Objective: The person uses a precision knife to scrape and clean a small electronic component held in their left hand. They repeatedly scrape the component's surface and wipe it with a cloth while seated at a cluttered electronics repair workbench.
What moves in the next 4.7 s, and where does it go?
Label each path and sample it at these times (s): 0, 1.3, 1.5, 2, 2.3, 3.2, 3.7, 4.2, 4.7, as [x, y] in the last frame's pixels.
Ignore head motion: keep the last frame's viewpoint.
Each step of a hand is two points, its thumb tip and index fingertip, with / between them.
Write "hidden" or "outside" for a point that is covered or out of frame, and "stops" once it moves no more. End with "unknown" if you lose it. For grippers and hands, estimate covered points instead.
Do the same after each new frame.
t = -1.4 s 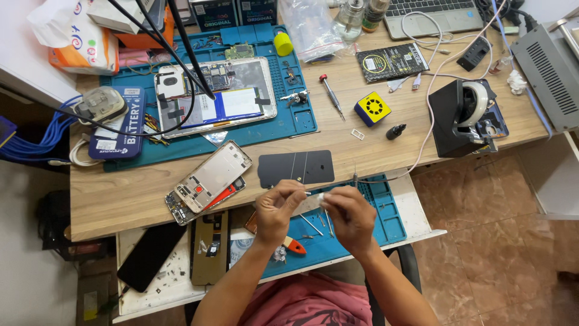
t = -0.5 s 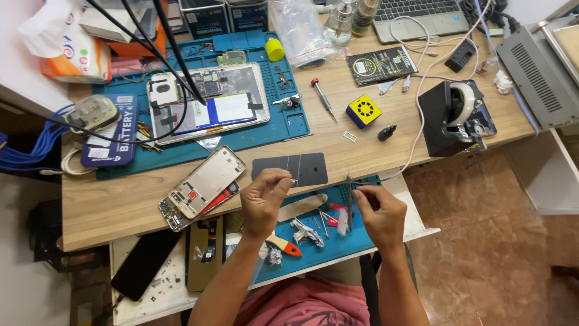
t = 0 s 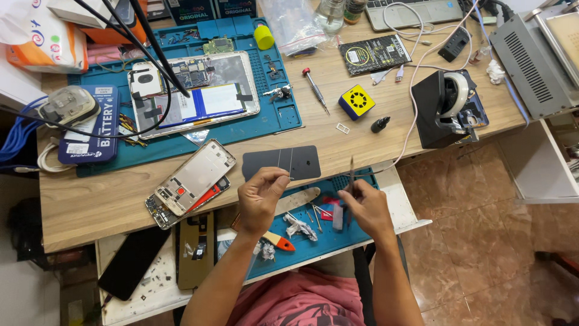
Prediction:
silver precision knife: [350, 192] [343, 183] [339, 181] [327, 184] [326, 186] [338, 217] [315, 222] [303, 221] [306, 221]
tiny thin electronic component: [291, 178] [299, 180] [299, 179] [299, 179] [299, 180] [303, 202] [294, 208] stops
left hand: [285, 177]/[288, 177] [293, 179]/[296, 176] [293, 179]/[296, 176] [293, 179]/[295, 176] [292, 178]/[296, 177] [296, 201]/[301, 197] [287, 206]/[294, 205] stops
right hand: [337, 192]/[346, 196] [336, 188]/[340, 186] [326, 184]/[326, 176] [318, 186]/[320, 179] [318, 185]/[319, 178] [341, 215]/[338, 201] [328, 215]/[330, 207] [327, 217]/[328, 210] [327, 218]/[330, 214]

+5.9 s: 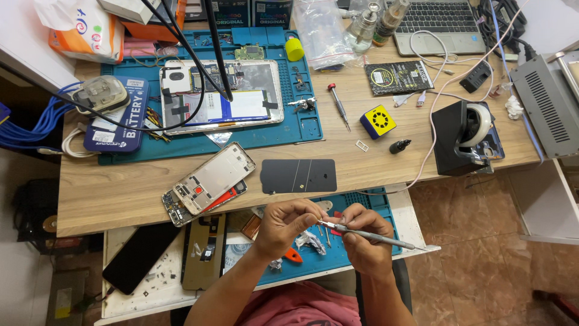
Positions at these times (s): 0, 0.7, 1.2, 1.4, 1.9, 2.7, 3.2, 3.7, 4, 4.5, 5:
silver precision knife: [373, 236] [378, 235] [365, 245] [359, 251] [357, 263] [353, 263] [368, 214] [347, 221] [345, 221] [339, 227] [333, 235]
tiny thin electronic component: [322, 222] [326, 219] [333, 153] [354, 132] [360, 133] [340, 137] [299, 181] [318, 200] [316, 201] [314, 206] [317, 209]
left hand: [316, 219]/[321, 220] [316, 219]/[322, 220] [323, 154]/[321, 153] [338, 136]/[338, 132] [347, 136]/[346, 130] [328, 139]/[330, 133] [295, 179]/[299, 175] [311, 197]/[318, 197] [308, 199]/[318, 201] [309, 201]/[315, 206] [313, 206]/[320, 205]
right hand: [347, 235]/[350, 227] [355, 232]/[361, 228] [341, 232]/[342, 227] [337, 236]/[339, 233] [329, 242]/[332, 238] [327, 243]/[329, 238] [346, 199]/[350, 195] [321, 208]/[330, 203] [321, 207]/[327, 205] [314, 212]/[319, 208] [316, 216]/[318, 215]

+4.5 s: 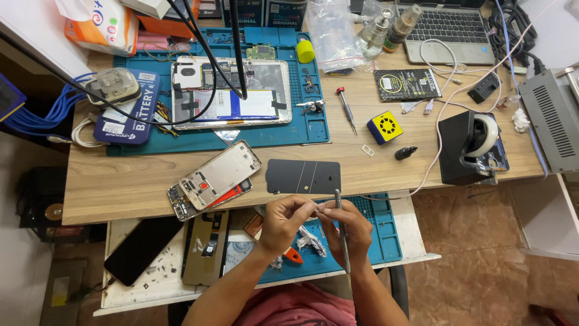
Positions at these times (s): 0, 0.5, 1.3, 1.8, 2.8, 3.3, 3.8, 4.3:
silver precision knife: [342, 232] [336, 240] [349, 238] [329, 239] [342, 229] [348, 224] [348, 227] [347, 231]
left hand: [312, 205]/[318, 210] [316, 209]/[324, 209] [305, 201]/[313, 201] [313, 202]/[320, 203] [313, 205]/[320, 204] [317, 208]/[322, 208] [316, 207]/[318, 210] [320, 215]/[324, 212]
right hand: [318, 216]/[323, 212] [320, 219]/[322, 219] [326, 219]/[335, 218] [314, 218]/[311, 221] [320, 211]/[325, 211] [328, 211]/[331, 208] [327, 212]/[331, 210] [323, 212]/[327, 211]

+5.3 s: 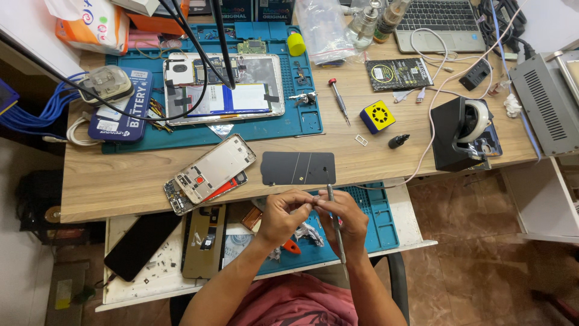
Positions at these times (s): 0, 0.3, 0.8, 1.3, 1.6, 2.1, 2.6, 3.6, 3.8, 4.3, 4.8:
silver precision knife: [336, 224] [333, 224] [346, 221] [343, 214] [355, 219] [383, 221] [383, 216] [348, 201] [348, 203] [345, 200] [345, 195]
tiny thin electronic component: [314, 206] [314, 204] [319, 198] [318, 197] [317, 198] [317, 198] [321, 196] hidden hidden hidden hidden
left hand: [312, 204]/[317, 202] [313, 204]/[319, 200] [317, 203]/[318, 197] [314, 198]/[313, 196] [313, 198]/[313, 197] [312, 198]/[314, 197] [319, 197]/[319, 196] [322, 191]/[321, 190] stops
right hand: [316, 205]/[316, 202] [319, 204]/[313, 203] [327, 197]/[325, 194] [323, 199]/[326, 192] [346, 209]/[342, 192] [363, 208]/[358, 200] [358, 199]/[353, 194] [333, 188]/[336, 184] [332, 188]/[334, 186] [334, 186]/[335, 183] [333, 184]/[335, 179]

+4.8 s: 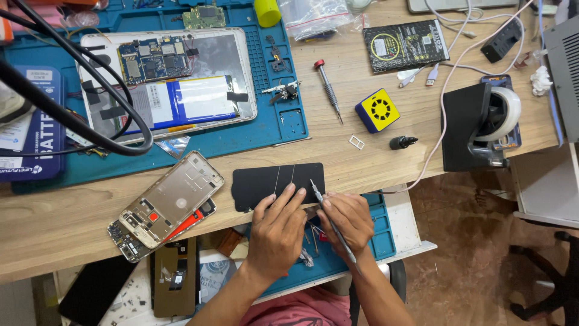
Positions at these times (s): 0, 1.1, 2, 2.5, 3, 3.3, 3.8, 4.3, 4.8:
silver precision knife: [335, 226] outside [377, 276] [365, 269] [363, 270] [363, 269] [363, 269] [366, 268] [370, 272]
tiny thin electronic component: hidden [343, 294] [311, 288] [307, 298] [306, 299] [305, 299] [304, 301] [305, 304] [305, 307]
left hand: [305, 215]/[305, 216] [332, 292]/[341, 286] [302, 283]/[311, 277] [301, 291]/[307, 290] [301, 292]/[307, 291] [299, 293]/[306, 293] [299, 295]/[305, 294] [297, 299]/[305, 295] [298, 304]/[305, 300]
right hand: [320, 210]/[322, 205] outside/[397, 325] [352, 277]/[349, 261] [345, 281]/[346, 265] [342, 282]/[347, 266] [340, 282]/[345, 266] [339, 283]/[346, 268] [341, 283]/[346, 268] [342, 287]/[346, 273]

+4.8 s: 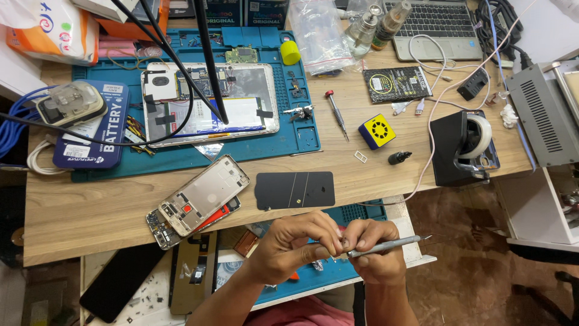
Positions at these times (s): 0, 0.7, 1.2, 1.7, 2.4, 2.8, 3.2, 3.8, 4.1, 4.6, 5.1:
silver precision knife: [382, 246] [382, 246] [392, 245] [367, 271] [360, 269] [363, 271] [361, 271] [361, 269] [361, 269] [385, 263] [397, 247]
tiny thin electronic component: [334, 257] [335, 257] [337, 249] [381, 188] [469, 211] [377, 273] [354, 253] [344, 241] [342, 240] [334, 228] [327, 222]
left hand: [329, 252]/[333, 254] [329, 251]/[335, 251] [332, 250]/[336, 247] [364, 194]/[361, 187] [444, 217]/[442, 206] [369, 272]/[369, 269] [347, 255]/[348, 252] [337, 241]/[337, 240] [338, 241]/[337, 239] [327, 230]/[326, 231] [322, 222]/[322, 224]
right hand: [358, 260]/[362, 248] [359, 259]/[363, 247] [372, 247]/[376, 238] [344, 250]/[348, 242] [339, 250]/[343, 243] [342, 251]/[345, 247] [342, 250]/[344, 245] [341, 249]/[344, 245] [340, 249]/[342, 244] [358, 248]/[357, 244] [373, 235]/[363, 230]

